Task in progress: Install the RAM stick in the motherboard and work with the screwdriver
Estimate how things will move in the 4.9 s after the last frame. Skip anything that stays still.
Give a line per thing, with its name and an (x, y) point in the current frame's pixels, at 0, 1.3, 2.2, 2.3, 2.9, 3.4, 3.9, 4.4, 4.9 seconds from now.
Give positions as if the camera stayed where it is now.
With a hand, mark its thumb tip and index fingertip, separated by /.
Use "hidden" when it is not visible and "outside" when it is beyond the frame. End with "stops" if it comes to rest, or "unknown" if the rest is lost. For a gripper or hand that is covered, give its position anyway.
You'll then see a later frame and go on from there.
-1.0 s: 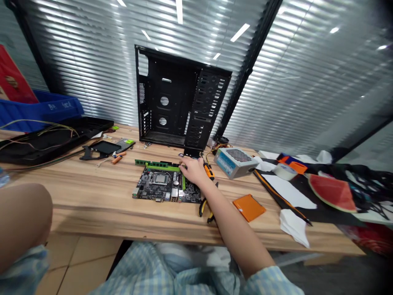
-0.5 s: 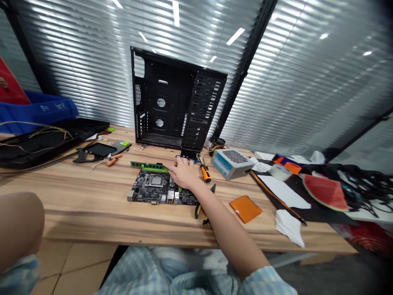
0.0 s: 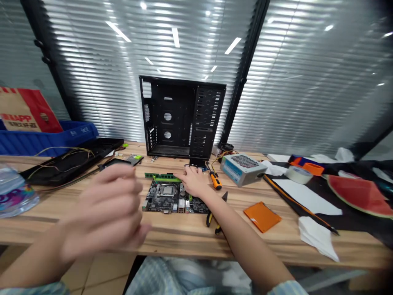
green RAM stick: (160, 175) (167, 176) (169, 177) stops
left hand: (152, 214)/(145, 216) (153, 170)/(151, 171) (154, 169)/(151, 172) (154, 169)/(151, 172) (154, 169)/(150, 173) (155, 174)/(150, 174) stops
right hand: (183, 180)/(174, 175) (192, 176)/(182, 174) (190, 177)/(185, 178) (190, 176)/(185, 178) (191, 175)/(185, 175) (188, 176)/(185, 176) (190, 176)/(185, 176) stops

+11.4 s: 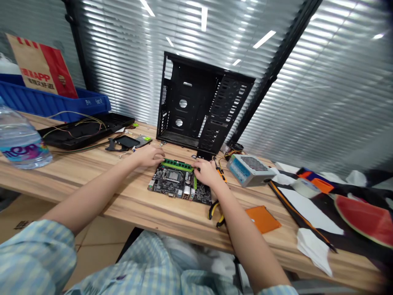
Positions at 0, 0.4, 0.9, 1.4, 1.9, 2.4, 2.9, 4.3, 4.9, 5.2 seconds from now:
small orange-handled screwdriver: hidden hidden hidden (142, 150) (144, 152) (146, 153) (147, 153) (148, 153) stops
left hand: (164, 159)/(164, 159) (142, 149)/(138, 148) (141, 150)/(136, 149) (141, 151)/(139, 151) (140, 156)/(140, 154) (144, 156)/(140, 155) (145, 153)/(143, 153) (144, 154)/(145, 151) (144, 154)/(146, 152) (148, 154)/(147, 151)

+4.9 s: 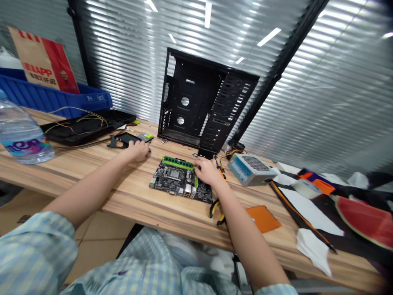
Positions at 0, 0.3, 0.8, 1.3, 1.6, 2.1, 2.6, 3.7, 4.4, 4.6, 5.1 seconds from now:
left hand: (145, 151)/(147, 149) (149, 151)/(148, 149) (157, 150)/(154, 148) (154, 148)/(153, 146) (155, 152)/(153, 150) (155, 152)/(153, 152) (158, 151)/(156, 150) (156, 148)/(154, 147) stops

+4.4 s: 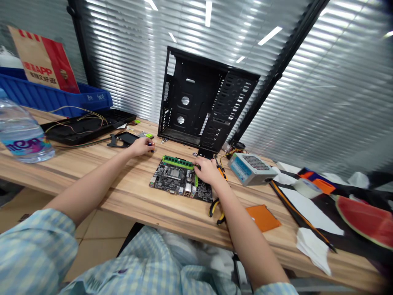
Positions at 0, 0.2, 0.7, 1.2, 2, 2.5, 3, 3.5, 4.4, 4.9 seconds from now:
small orange-handled screwdriver: (150, 145) (150, 145) (153, 147) (158, 149) (159, 149) (159, 149) (159, 149) (159, 148) (151, 144) (151, 145)
left hand: (156, 148)/(153, 146) (157, 149)/(153, 146) (154, 149)/(153, 146) (155, 152)/(154, 146) (152, 150)/(151, 145) (154, 147)/(152, 146) (153, 148)/(151, 149) (159, 148)/(156, 149) (149, 144)/(150, 140) (147, 144)/(152, 141)

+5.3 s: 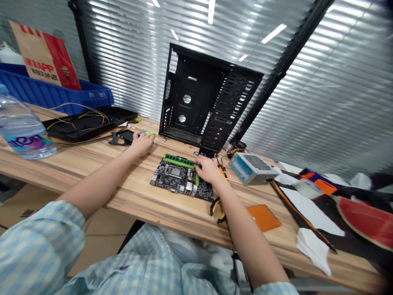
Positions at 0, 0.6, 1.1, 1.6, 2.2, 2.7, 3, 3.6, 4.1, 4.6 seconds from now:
left hand: (150, 142)/(155, 139) (150, 145)/(149, 145) (147, 149)/(149, 147) (149, 152)/(151, 146) (147, 150)/(149, 145) (146, 149)/(148, 145) (150, 149)/(151, 144) unknown

